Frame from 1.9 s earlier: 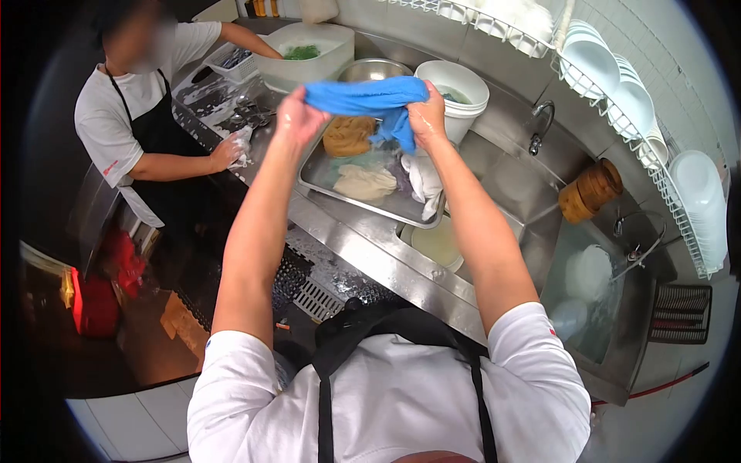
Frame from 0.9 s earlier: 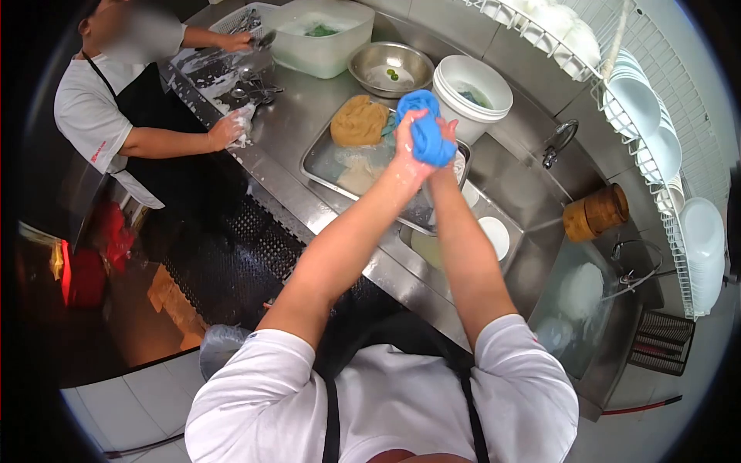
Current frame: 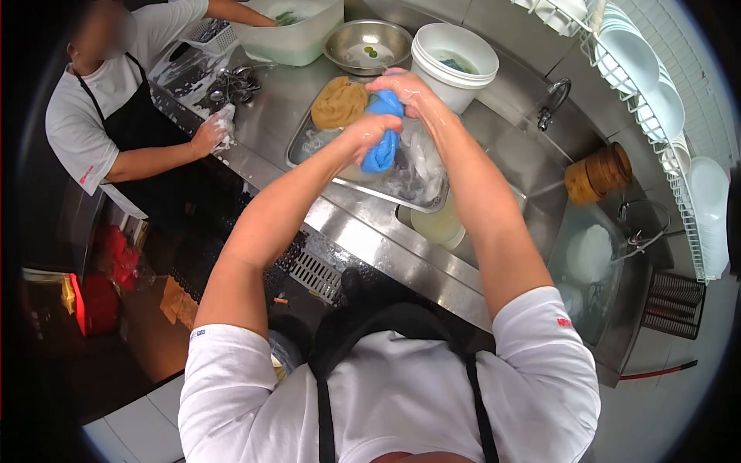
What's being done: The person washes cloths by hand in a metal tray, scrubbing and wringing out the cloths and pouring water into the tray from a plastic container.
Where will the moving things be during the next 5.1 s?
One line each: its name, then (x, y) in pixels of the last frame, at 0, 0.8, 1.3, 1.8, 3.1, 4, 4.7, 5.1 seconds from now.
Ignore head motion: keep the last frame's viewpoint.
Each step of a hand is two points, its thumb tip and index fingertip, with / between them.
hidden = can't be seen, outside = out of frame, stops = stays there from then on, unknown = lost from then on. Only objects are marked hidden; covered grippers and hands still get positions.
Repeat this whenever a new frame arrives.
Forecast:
blue cloth: (383, 127) (380, 72) (413, 103) (314, 147) (615, 348) stops
beige cloth: (357, 172) (357, 172) (357, 172) (357, 172) (376, 164) (373, 135) (390, 150) (393, 135)
left hand: (402, 125)/(398, 128) (404, 75)/(417, 78) (405, 132)/(403, 91) (341, 174)/(323, 146) (370, 174)/(369, 151) (362, 101)/(355, 95) (382, 126)/(373, 117) (342, 91)/(348, 80)
right hand: (367, 83)/(373, 81) (427, 81)/(416, 80) (390, 78)/(362, 78) (387, 154)/(399, 145) (613, 287)/(614, 284) (392, 123)/(403, 111) (408, 119)/(418, 124) (448, 95)/(437, 83)

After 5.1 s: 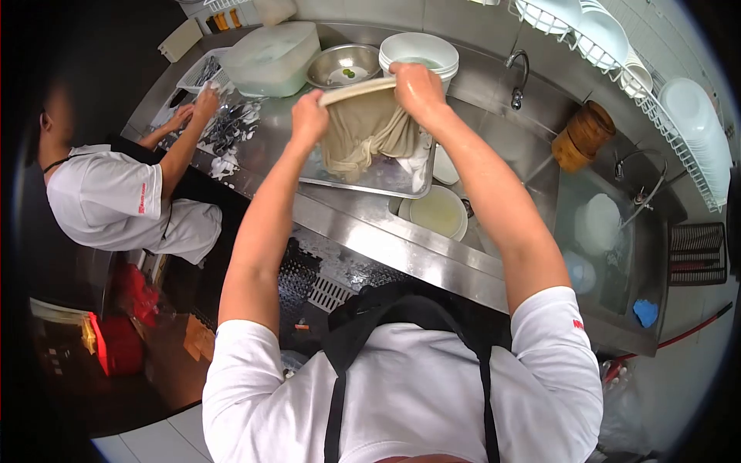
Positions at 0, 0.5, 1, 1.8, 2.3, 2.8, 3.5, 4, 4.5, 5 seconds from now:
beige cloth: (366, 127) (364, 88) (360, 141) (351, 161) (369, 42) (375, 84) (373, 121) (384, 94) (373, 109) (375, 121)
left hand: (321, 102)/(325, 92) outside (339, 141)/(333, 135) (345, 142)/(343, 148) outside (377, 123)/(357, 85) (353, 103)/(377, 102) (355, 89)/(377, 68) (340, 101)/(373, 99) (392, 134)/(388, 138)
right hand: (404, 83)/(394, 76) (437, 81)/(433, 67) (375, 138)/(365, 115) (366, 175)/(357, 142) (354, 99)/(371, 82) (380, 65)/(374, 56) (386, 118)/(378, 94) (393, 109)/(372, 95) (379, 80)/(368, 86) (352, 96)/(354, 90)

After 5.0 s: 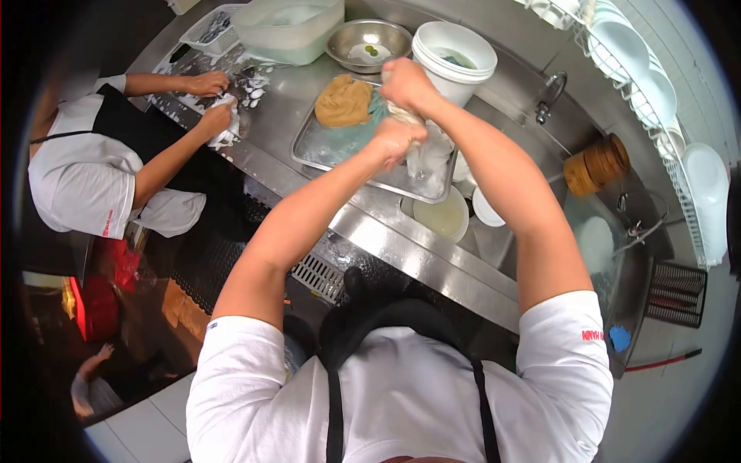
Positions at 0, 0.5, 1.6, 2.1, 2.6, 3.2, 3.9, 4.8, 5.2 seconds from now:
beige cloth: (404, 116) (454, 118) (616, 350) (616, 350) (616, 350) (616, 350) (616, 350) hidden hidden
white cloth: (431, 160) (431, 160) (431, 160) (436, 139) (428, 113) (447, 133) (409, 119) (479, 31) (386, 109)
left hand: (423, 136)/(416, 138) (474, 169)/(447, 135) (406, 160)/(404, 139) (408, 86)/(411, 89) outside (333, 80)/(320, 90) (383, 169)/(389, 147) outside (325, 45)/(308, 48)
right hand: (385, 85)/(388, 78) (462, 118)/(473, 113) (583, 266)/(583, 266) (415, 146)/(430, 140) (415, 101)/(419, 95) (468, 48)/(463, 43) (388, 146)/(394, 114) (387, 109)/(394, 94) (428, 84)/(420, 88)

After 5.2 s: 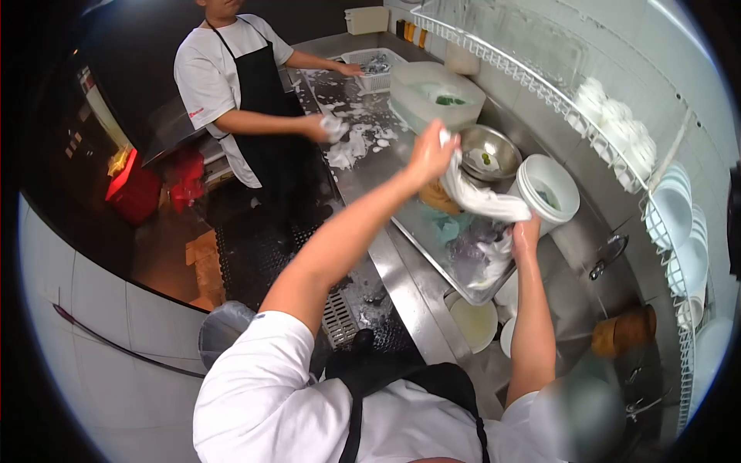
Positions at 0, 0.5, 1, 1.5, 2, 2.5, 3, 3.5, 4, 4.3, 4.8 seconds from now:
white cloth: (480, 199) (464, 245) (469, 242) (491, 205) (498, 175) (472, 220) (509, 216) (498, 228) (491, 194) (483, 201) (466, 207)
left hand: (457, 139)/(445, 134) (442, 254)/(458, 221) (443, 255)/(459, 220) (497, 227)/(487, 193) (491, 221)/(485, 209) (471, 206)/(481, 208) (495, 198)/(502, 198) (508, 206)/(504, 216) (493, 213)/(486, 210) (480, 208)/(487, 224) (466, 183)/(486, 198)
right hand: (515, 206)/(509, 206) (458, 245)/(466, 225) (464, 239)/(469, 224) (489, 197)/(495, 187) (498, 159)/(508, 150) (472, 229)/(474, 213) (488, 230)/(471, 221) (505, 181)/(496, 184) (498, 166)/(508, 169) (494, 162)/(505, 167) (462, 220)/(473, 215)

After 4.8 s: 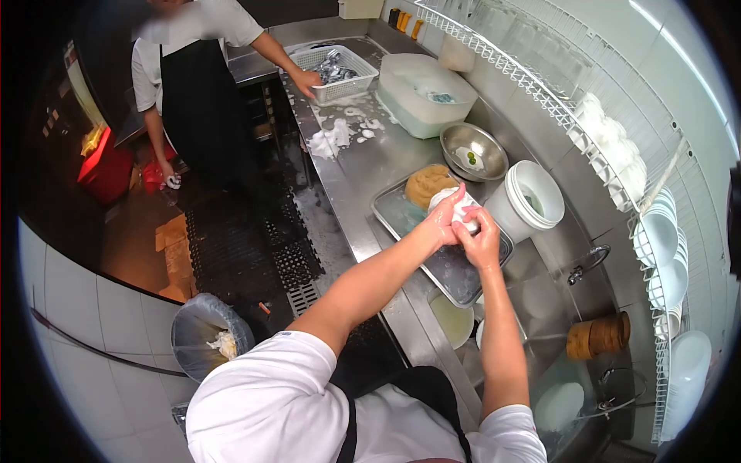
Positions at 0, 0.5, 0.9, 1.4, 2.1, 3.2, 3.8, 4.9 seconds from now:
white cloth: (455, 208) (493, 218) (476, 223) (462, 240) (513, 271) outside stops
dark purple cloth: (457, 269) (457, 269) (457, 269) (457, 269) (457, 269) (457, 269) (457, 269) (539, 247)
left hand: (460, 186)/(479, 202) (483, 201)/(492, 201) (481, 206)/(493, 221) (475, 241)/(473, 238) (500, 292)/(512, 242) (471, 330)/(479, 313) (443, 265)/(432, 242) (445, 185)/(444, 186)
right hand: (457, 225)/(468, 221) (480, 222)/(463, 206) (500, 197)/(489, 198) (465, 206)/(473, 201) (517, 264)/(524, 258) outside (472, 263)/(480, 249) (554, 193)/(571, 182)

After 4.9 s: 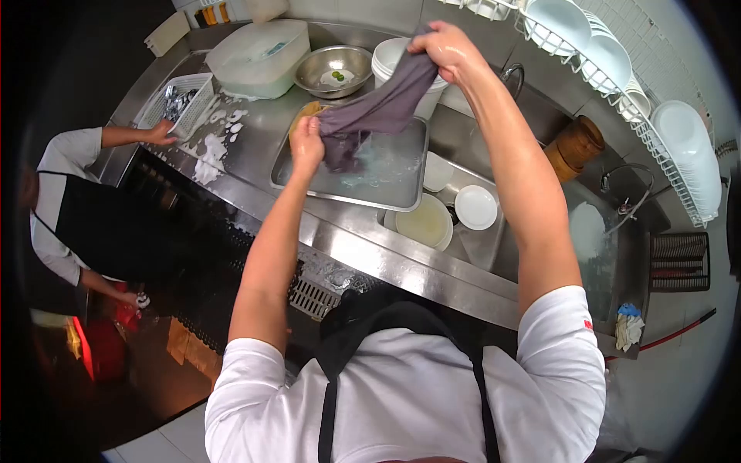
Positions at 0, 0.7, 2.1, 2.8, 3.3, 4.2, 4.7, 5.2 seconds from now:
dark purple cloth: (380, 109) (348, 160) (381, 68) (339, 64) (363, 108) (374, 132) (381, 149) (543, 235)
left hand: (315, 119)/(316, 120) (328, 164)/(326, 153) outside (371, 102)/(360, 93) (345, 90)/(357, 86) (367, 112)/(363, 111) (375, 157)/(381, 140) (354, 155)/(353, 138)
right hand: (409, 47)/(425, 27) (367, 145)/(372, 127) (363, 101)/(366, 92) (336, 51)/(340, 29) (403, 106)/(390, 92) (391, 117)/(368, 118) (364, 118)/(355, 126) (568, 252)/(557, 234)

